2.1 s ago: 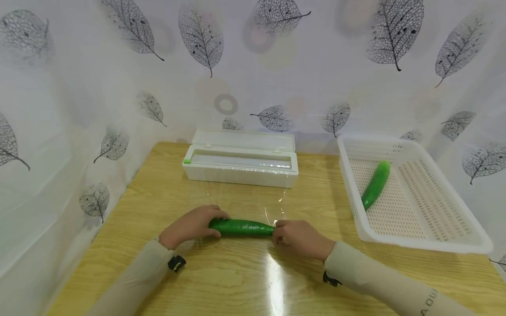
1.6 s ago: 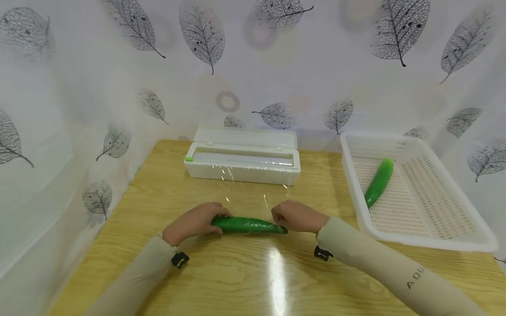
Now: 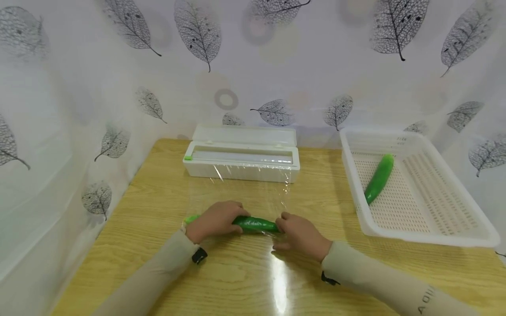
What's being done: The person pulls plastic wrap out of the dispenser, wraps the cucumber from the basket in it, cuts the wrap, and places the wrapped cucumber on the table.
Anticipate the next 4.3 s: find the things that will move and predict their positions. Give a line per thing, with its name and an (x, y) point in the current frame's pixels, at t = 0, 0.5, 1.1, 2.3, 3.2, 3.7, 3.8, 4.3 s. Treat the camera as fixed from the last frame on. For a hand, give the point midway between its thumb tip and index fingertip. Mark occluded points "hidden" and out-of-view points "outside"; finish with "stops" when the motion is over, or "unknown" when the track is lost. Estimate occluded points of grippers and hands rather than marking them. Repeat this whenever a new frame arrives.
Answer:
right hand: (279, 241) (289, 236) (286, 235) (287, 232) (283, 232) (290, 227) (290, 226) (284, 234)

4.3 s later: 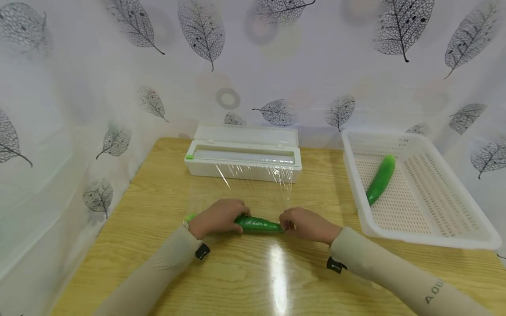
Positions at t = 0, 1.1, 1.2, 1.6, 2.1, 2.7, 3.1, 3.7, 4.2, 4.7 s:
left hand: (245, 226) (247, 224) (248, 223) (247, 220) (250, 210) (254, 220) (253, 220) (252, 217) (233, 214) (193, 218)
right hand: (285, 235) (282, 227) (281, 229) (281, 226) (283, 227) (284, 228) (287, 229) (273, 220) (266, 222) unknown

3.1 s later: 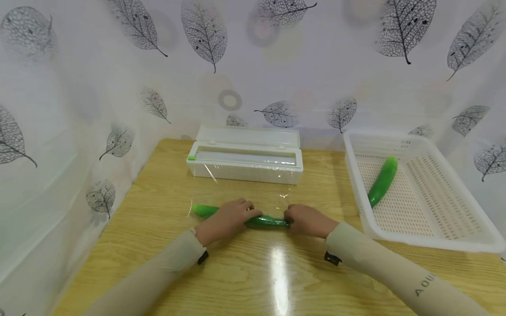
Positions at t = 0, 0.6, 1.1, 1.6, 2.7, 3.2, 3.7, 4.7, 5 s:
left hand: (254, 221) (253, 218) (235, 215) (194, 219) (197, 215) (193, 222) (193, 215) (202, 203) (215, 210)
right hand: (289, 230) (274, 221) (267, 223) unknown

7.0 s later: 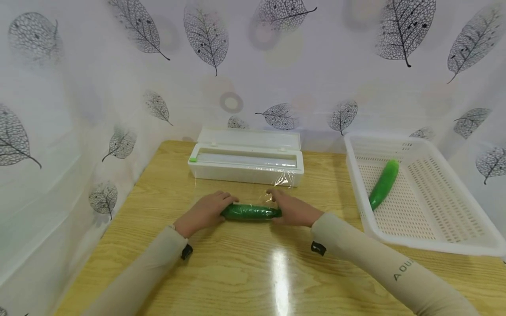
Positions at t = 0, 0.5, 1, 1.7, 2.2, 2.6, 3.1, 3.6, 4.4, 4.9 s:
right hand: (268, 207) (261, 211) (262, 208) (274, 210) (280, 213) (280, 208) (283, 205) (287, 198) (285, 198) (284, 205)

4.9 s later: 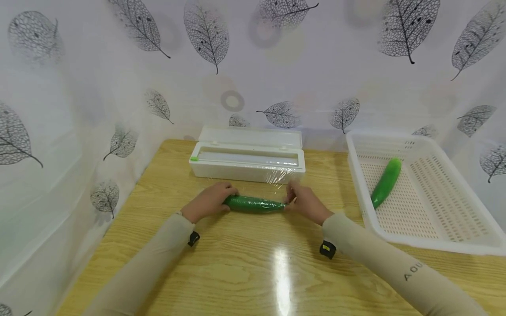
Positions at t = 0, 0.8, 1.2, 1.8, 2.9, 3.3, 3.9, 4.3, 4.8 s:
left hand: (234, 204) (235, 201) (238, 200) (247, 205) (222, 202) (203, 198) (206, 194) (206, 194) (212, 203)
right hand: (285, 204) (278, 207) (273, 202) stops

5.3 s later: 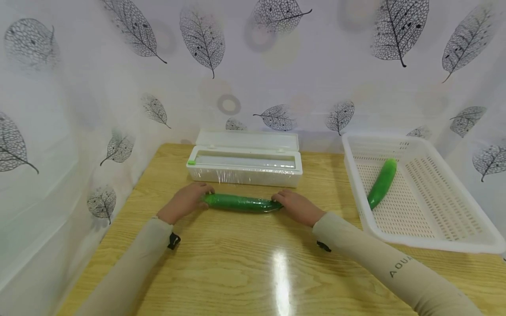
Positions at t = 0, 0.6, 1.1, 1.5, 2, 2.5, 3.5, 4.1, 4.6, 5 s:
left hand: (210, 202) (211, 197) (220, 200) (220, 200) (220, 201) (220, 201) (219, 197) (218, 194) (208, 196) (209, 195)

